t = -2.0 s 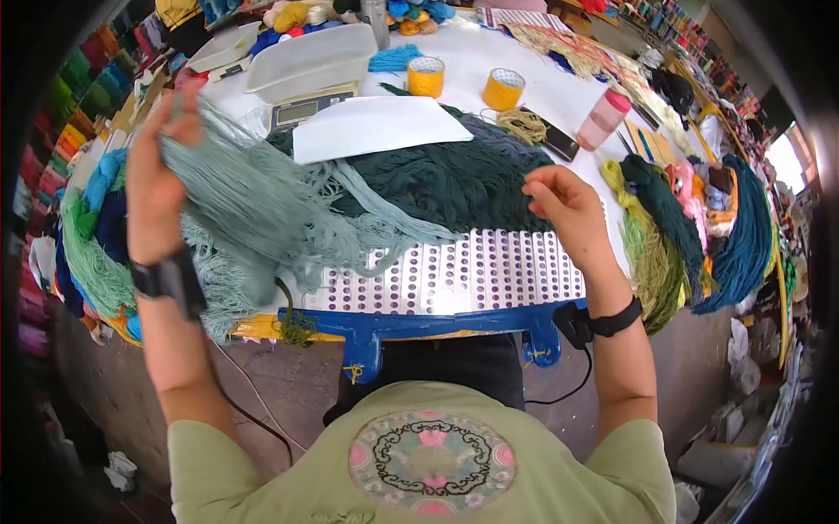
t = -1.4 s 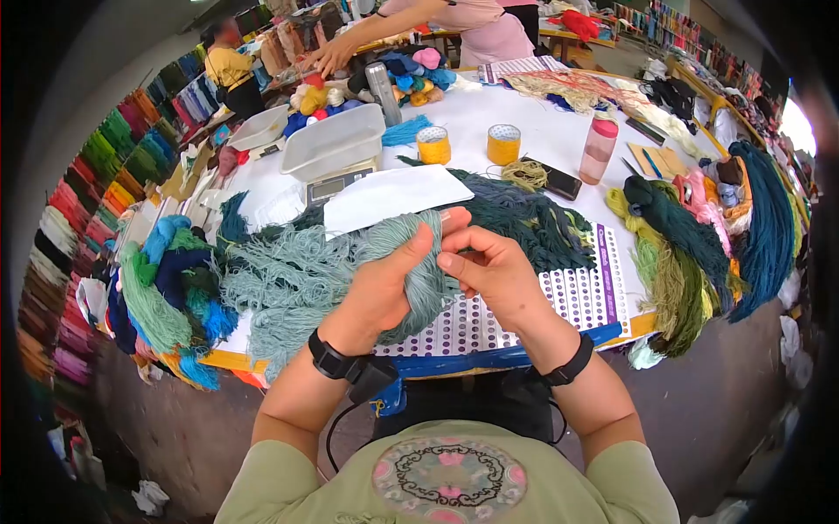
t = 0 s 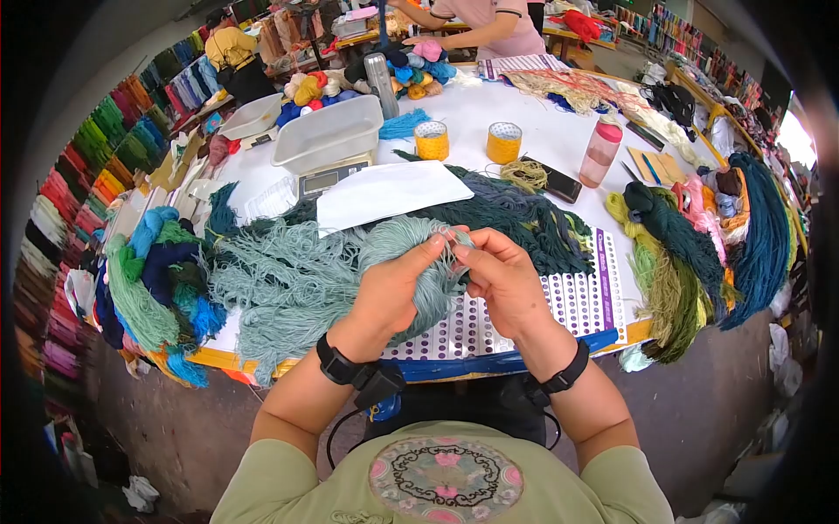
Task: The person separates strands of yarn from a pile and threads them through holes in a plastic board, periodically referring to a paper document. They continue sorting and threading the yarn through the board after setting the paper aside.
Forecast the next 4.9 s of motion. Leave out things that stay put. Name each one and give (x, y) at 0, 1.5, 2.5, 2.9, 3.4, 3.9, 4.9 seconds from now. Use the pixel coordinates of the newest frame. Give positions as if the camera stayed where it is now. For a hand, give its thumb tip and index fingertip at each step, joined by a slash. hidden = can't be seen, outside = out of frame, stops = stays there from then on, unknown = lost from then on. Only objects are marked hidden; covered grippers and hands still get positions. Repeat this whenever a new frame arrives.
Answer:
large pale teal yarn bundle: (328, 272) (323, 280) (264, 281) (318, 268) (342, 287) (345, 282) (336, 282)
thin bunch of pale teal yarn strands: (459, 241) (462, 246) (608, 295) (603, 290) (596, 290) (597, 290) (585, 292)
left hand: (441, 240)/(459, 233) (422, 238)/(457, 231) (180, 244)/(174, 235) (421, 229)/(437, 228) (483, 296)/(474, 306) (478, 281)/(479, 295) (440, 272)/(435, 287)
right hand: (462, 248)/(457, 246) (453, 253)/(447, 247) (743, 260)/(743, 257) (502, 278)/(499, 285) (494, 277)/(493, 276) (493, 277)/(496, 265) (494, 286)/(498, 269)

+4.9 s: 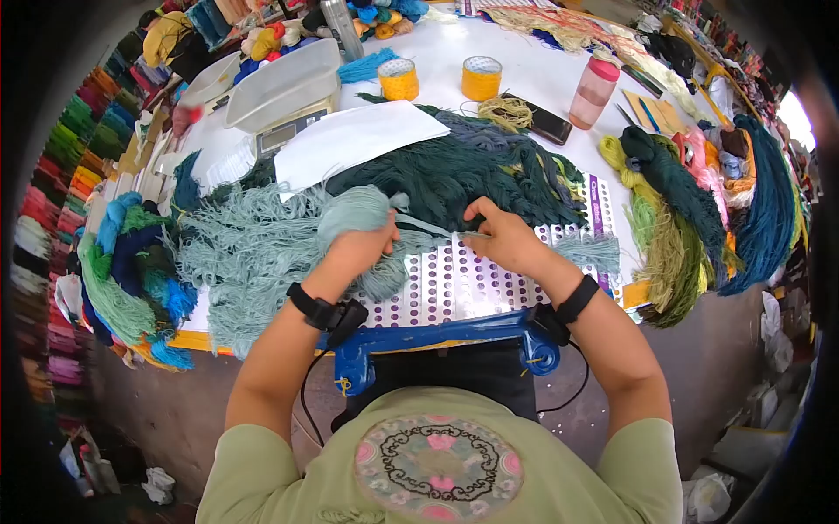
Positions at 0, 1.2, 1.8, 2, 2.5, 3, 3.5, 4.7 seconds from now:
large pale teal yarn bundle: (291, 249) (305, 250) (280, 238) (270, 242) (299, 249) (290, 238) (276, 237) (275, 251)
thin bunch of pale teal yarn strands: (577, 250) (462, 235) (408, 221) (414, 234) (445, 252) (422, 240) hidden hidden
left hand: (408, 228)/(403, 245) (450, 231)/(466, 237) (246, 172)/(255, 169) (302, 184)/(312, 178) (441, 246)/(422, 234) (388, 235)/(383, 223) (386, 154)/(447, 155) (392, 178)/(440, 180)
right hand: (470, 241)/(475, 221) (464, 239)/(470, 223) (460, 231)/(477, 248) (454, 238)/(472, 244) (465, 243)/(470, 241) (465, 243)/(470, 240) (429, 213)/(425, 201) (466, 197)/(456, 198)

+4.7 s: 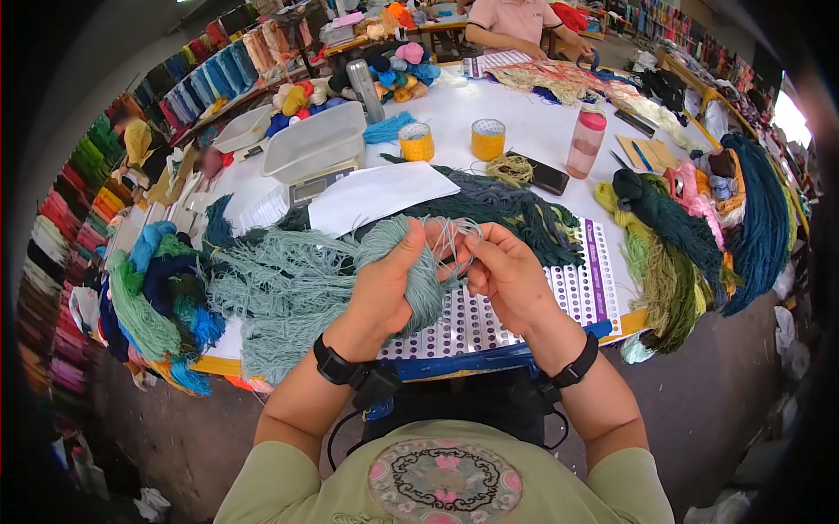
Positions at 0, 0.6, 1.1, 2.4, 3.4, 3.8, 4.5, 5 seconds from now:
large pale teal yarn bundle: (323, 275) (329, 273) (327, 274) (272, 292) (344, 285) stops
thin bunch of pale teal yarn strands: (461, 236) (468, 234) (466, 242) (650, 304) (616, 298) (612, 297) (597, 294) (597, 293)
left hand: (416, 222)/(452, 226) (411, 220)/(455, 219) (423, 228)/(466, 221) (183, 246)/(185, 238) (478, 275)/(478, 290) (482, 278)/(480, 293) (454, 268)/(454, 271) (459, 259)/(460, 266)
right hand: (472, 238)/(465, 239) (468, 245)/(463, 245) (468, 252)/(462, 256) (764, 258)/(762, 260) (495, 270)/(494, 269) (490, 272)/(492, 268) (495, 279)/(498, 273) (494, 279)/(498, 275)

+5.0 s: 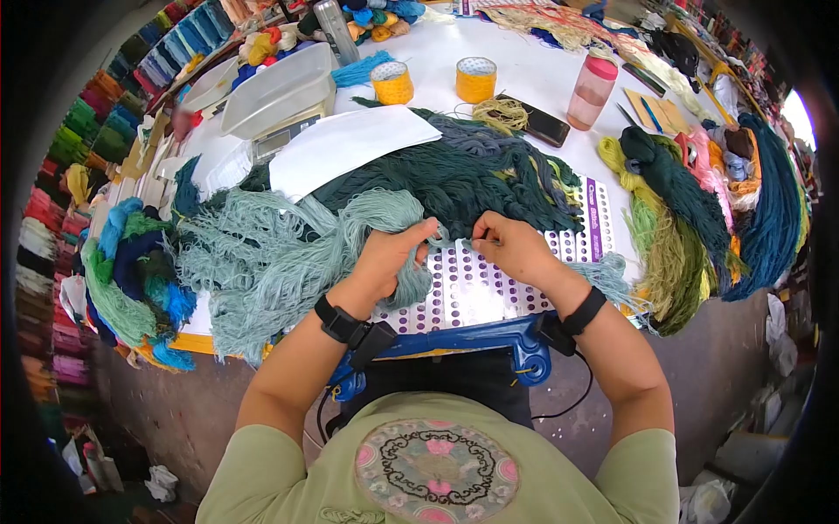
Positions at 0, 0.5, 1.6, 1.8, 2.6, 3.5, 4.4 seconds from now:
large pale teal yarn bundle: (296, 254) (294, 256) (280, 247) (274, 246) (275, 249) (259, 259) (267, 259)
thin bunch of pale teal yarn strands: (598, 274) (597, 275) (423, 223) (420, 241) (416, 246) hidden hidden
thin bunch of pale teal yarn strands: hidden hidden hidden hidden hidden (424, 225) (438, 213)
left hand: (433, 223)/(434, 231) (431, 221)/(434, 233) (316, 198)/(330, 194) (223, 201)/(230, 197) (360, 237)/(360, 237) (409, 203)/(435, 189) (419, 199)/(446, 189)

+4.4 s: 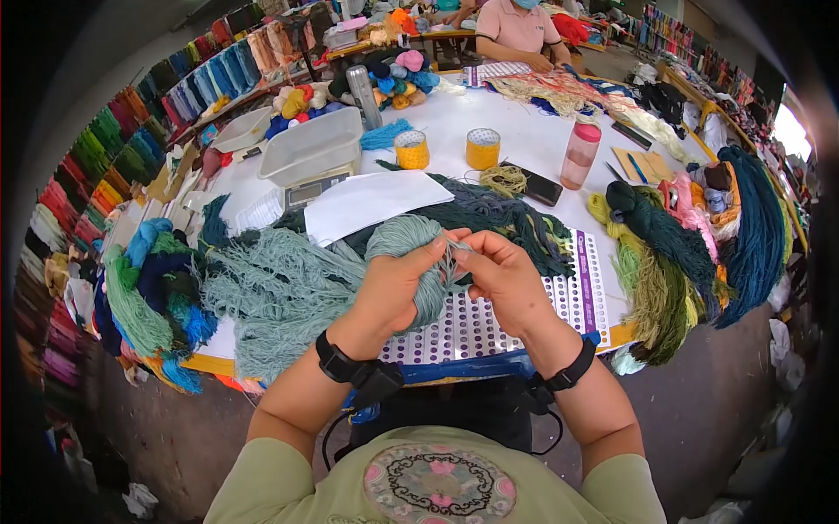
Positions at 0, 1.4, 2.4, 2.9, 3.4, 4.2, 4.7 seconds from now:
large pale teal yarn bundle: (323, 275) (322, 277) (324, 278) (351, 282) (293, 287) (350, 283) (348, 283)
thin bunch of pale teal yarn strands: (456, 249) (455, 244) (468, 243) (547, 264) (643, 325) (607, 308) (604, 306)
left hand: (444, 237)/(462, 233) (430, 225)/(458, 230) (451, 240)/(465, 235) (287, 219)/(295, 229) (198, 215)/(211, 204) (484, 290)/(479, 302) (487, 296)/(474, 306)
right hand: (460, 252)/(453, 252) (461, 248)/(452, 245) (466, 250)/(461, 246) (627, 250)/(620, 251) (706, 232)/(702, 227) (494, 280)/(495, 280) (497, 277)/(495, 276)

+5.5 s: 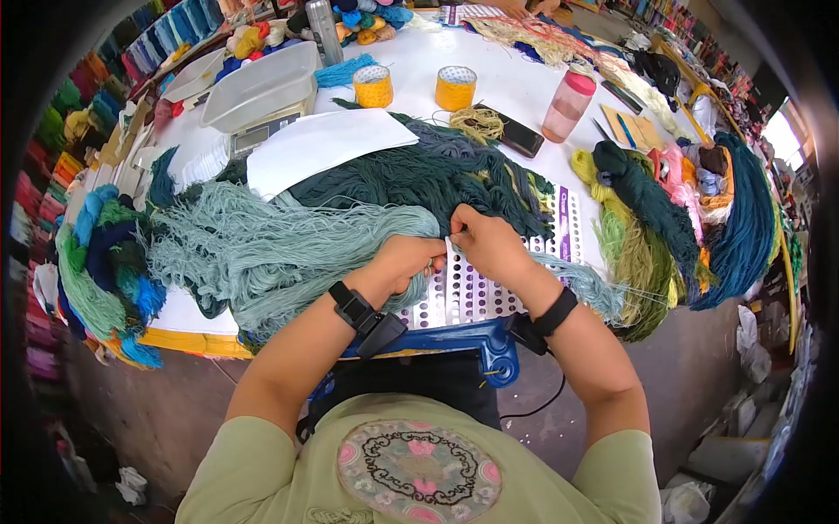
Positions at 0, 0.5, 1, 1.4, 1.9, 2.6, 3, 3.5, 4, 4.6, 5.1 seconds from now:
large pale teal yarn bundle: (286, 246) (269, 246) (274, 244) (291, 244) (285, 245) (278, 245) (285, 243) (248, 238) (248, 252) stops
thin bunch of pale teal yarn strands: (583, 279) (578, 286) (578, 288) (582, 289) (462, 244) (450, 250) (443, 251) (407, 241) hidden hidden hidden
left hand: (447, 244)/(446, 259) (395, 226)/(399, 249) (415, 237)/(415, 237) (442, 239)/(455, 245) (451, 255)/(460, 257) (431, 225)/(432, 235) (424, 260)/(407, 254) (327, 207)/(345, 215) (374, 197)/(428, 195) (410, 222)/(434, 208) (410, 222)/(432, 209)
right hand: (456, 239)/(462, 228) (466, 246)/(471, 237) (461, 247)/(467, 241) (460, 247)/(468, 241) (458, 240)/(461, 239) (452, 253)/(461, 248) (464, 252)/(462, 248) (456, 253)/(455, 250) (411, 244)/(411, 240) (427, 240)/(421, 239) (432, 237)/(428, 232)

